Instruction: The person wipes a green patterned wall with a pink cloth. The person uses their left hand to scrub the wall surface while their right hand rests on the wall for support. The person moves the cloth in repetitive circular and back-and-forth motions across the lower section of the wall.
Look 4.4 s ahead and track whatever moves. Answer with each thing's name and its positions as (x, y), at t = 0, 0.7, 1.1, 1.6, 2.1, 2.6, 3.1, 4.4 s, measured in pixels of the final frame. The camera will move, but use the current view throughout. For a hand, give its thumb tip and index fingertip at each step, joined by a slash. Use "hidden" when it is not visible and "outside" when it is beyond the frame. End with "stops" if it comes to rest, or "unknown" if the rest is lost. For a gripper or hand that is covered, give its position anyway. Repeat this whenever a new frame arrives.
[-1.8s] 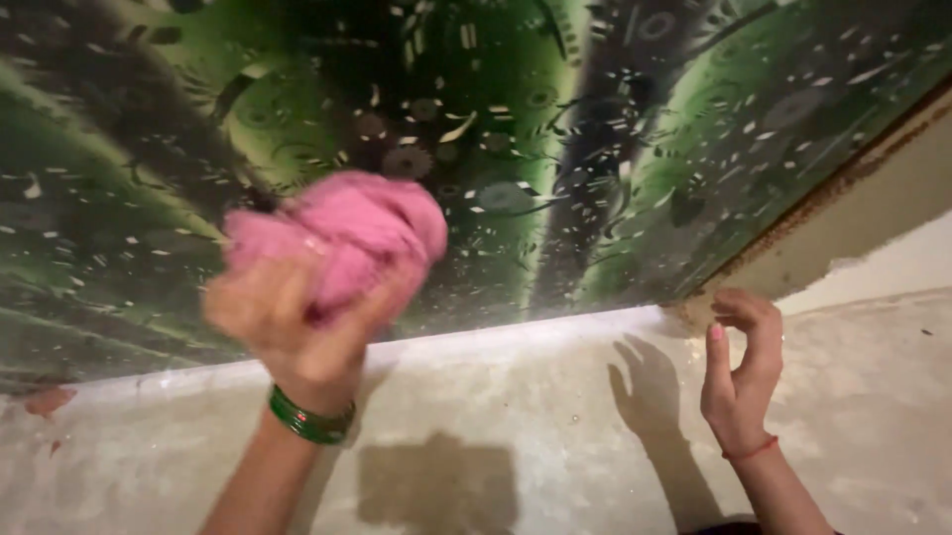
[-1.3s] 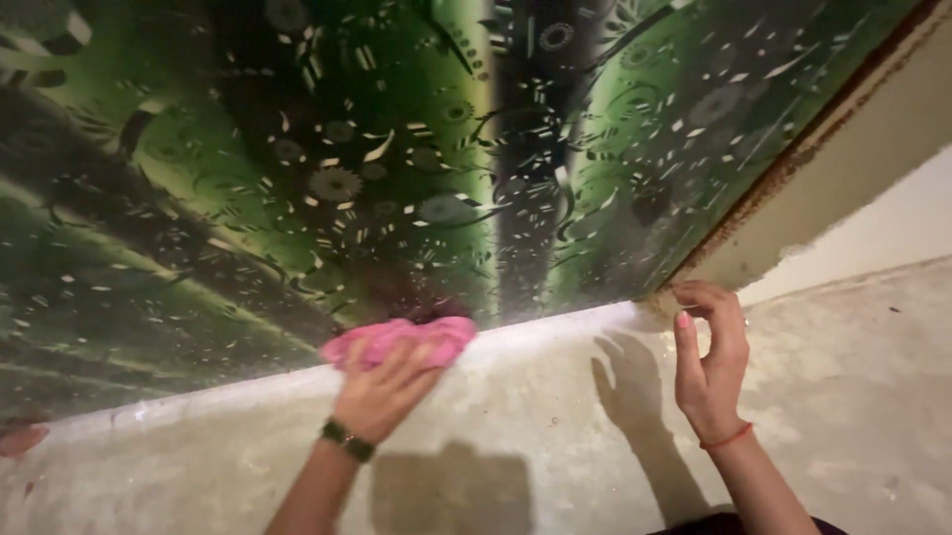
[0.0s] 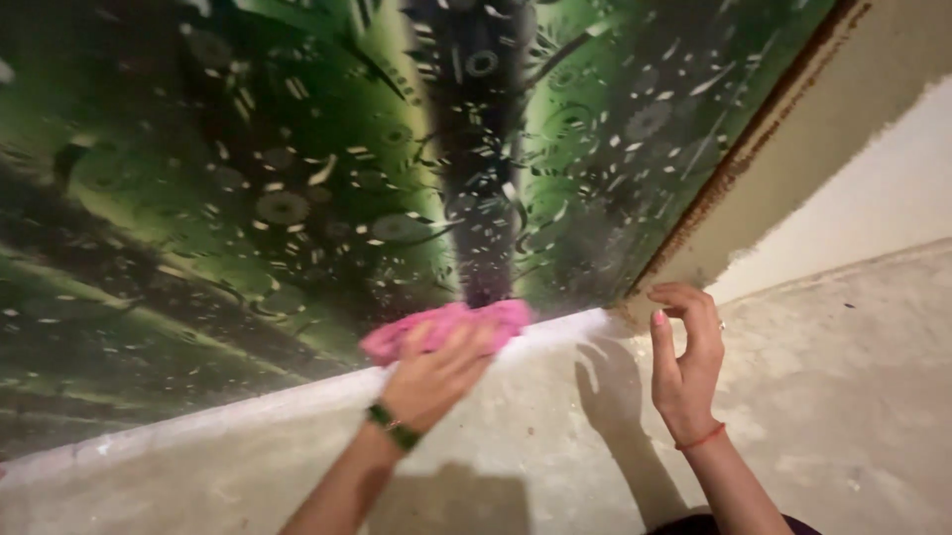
pink cloth: (446, 328) (453, 325) (557, 257) (592, 208) (429, 344) (378, 372) (209, 320) (313, 320)
left hand: (475, 369)/(500, 338) (479, 365)/(503, 337) (594, 291)/(614, 252) (590, 260)/(627, 227) (456, 380)/(471, 365) (398, 407)/(420, 384) (264, 356)/(248, 361) (357, 346)/(305, 318)
right hand: (657, 312)/(654, 297) (673, 305)/(676, 284) (679, 307)/(681, 286) (673, 312)/(678, 287) (665, 324)/(674, 296) (639, 327)/(645, 303) (612, 325)/(615, 303) (575, 356)/(588, 314)

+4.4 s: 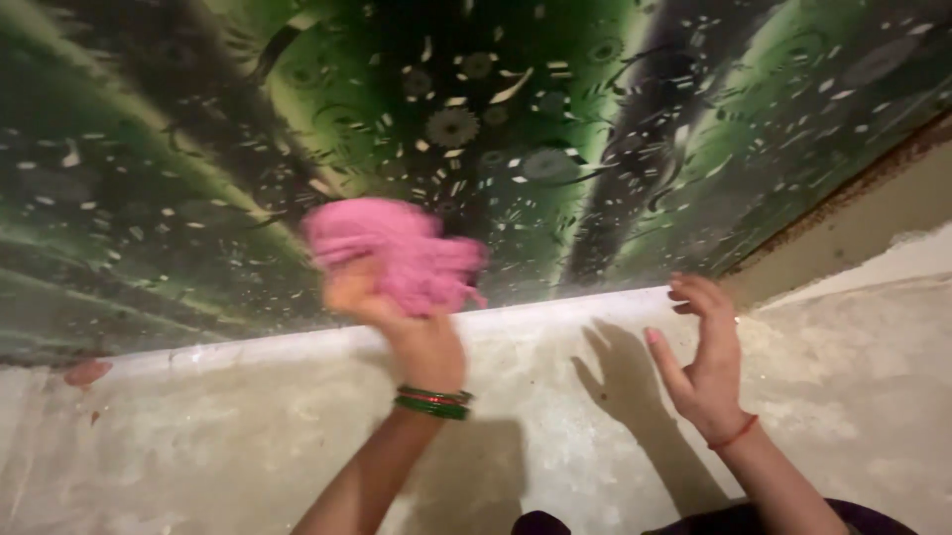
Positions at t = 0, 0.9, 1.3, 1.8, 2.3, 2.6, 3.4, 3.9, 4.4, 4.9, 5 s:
pink cloth: (396, 256) (491, 303) (571, 277) (475, 314) (507, 292) (466, 242) (551, 288) (469, 294) (557, 242) (460, 241) (570, 164)
left hand: (434, 288)/(390, 252) (520, 335)/(536, 319) (596, 322)/(615, 300) (502, 360)/(512, 341) (533, 330)/(593, 311) (483, 322)/(502, 304) (549, 326)/(568, 316) (486, 345)/(517, 332) (582, 306)/(609, 271) (474, 288)/(514, 265) (568, 240)/(607, 216)
right hand: (651, 327)/(675, 286) (710, 299)/(749, 267) (715, 298)/(748, 268) (727, 295)/(756, 267) (748, 293)/(777, 265) (760, 295)/(782, 268) (804, 315)/(819, 288) (758, 306)/(765, 288) (709, 305)/(715, 290) (718, 298)/(724, 285) (724, 296)/(727, 281)

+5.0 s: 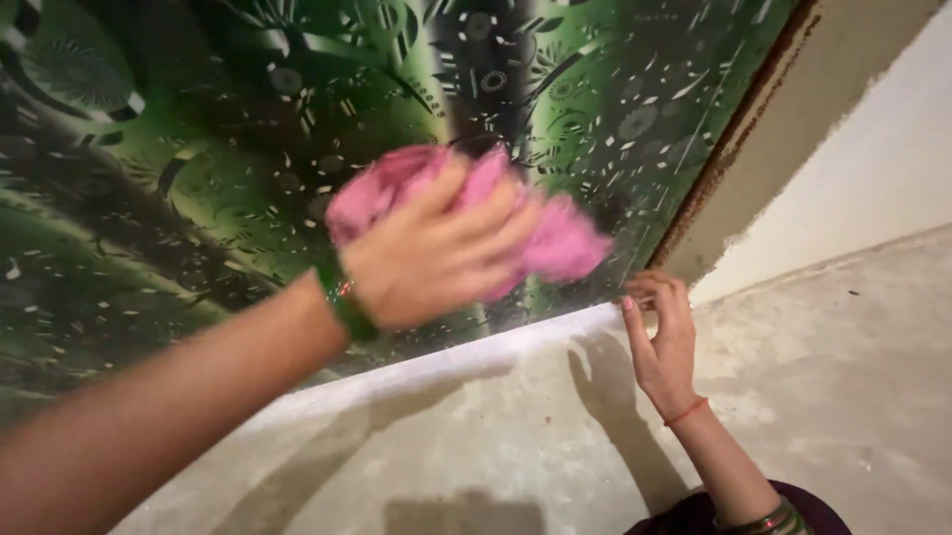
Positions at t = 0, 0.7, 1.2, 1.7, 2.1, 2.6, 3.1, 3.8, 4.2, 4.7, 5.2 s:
pink cloth: (464, 215) (555, 174) (471, 273) (489, 312) (647, 162) (478, 166) (447, 270) (395, 231) (560, 313) (682, 271) (444, 269)
left hand: (476, 276)/(502, 251) (558, 237)/(570, 213) (496, 316)/(517, 279) (508, 335)/(525, 311) (637, 211)/(653, 189) (447, 246)/(454, 191) (415, 285)/(419, 256) (371, 267)/(361, 239) (537, 337)/(563, 286) (496, 348)/(470, 297) (411, 352)/(360, 305)
right hand: (628, 300)/(628, 288) (653, 297)/(660, 279) (648, 296)/(655, 277) (663, 295)/(667, 274) (660, 298)/(666, 278) (653, 297)/(656, 277) (654, 311)/(660, 287) (617, 332)/(624, 310) (583, 362)/(622, 288) (643, 288)/(701, 249) (469, 299)/(467, 264)

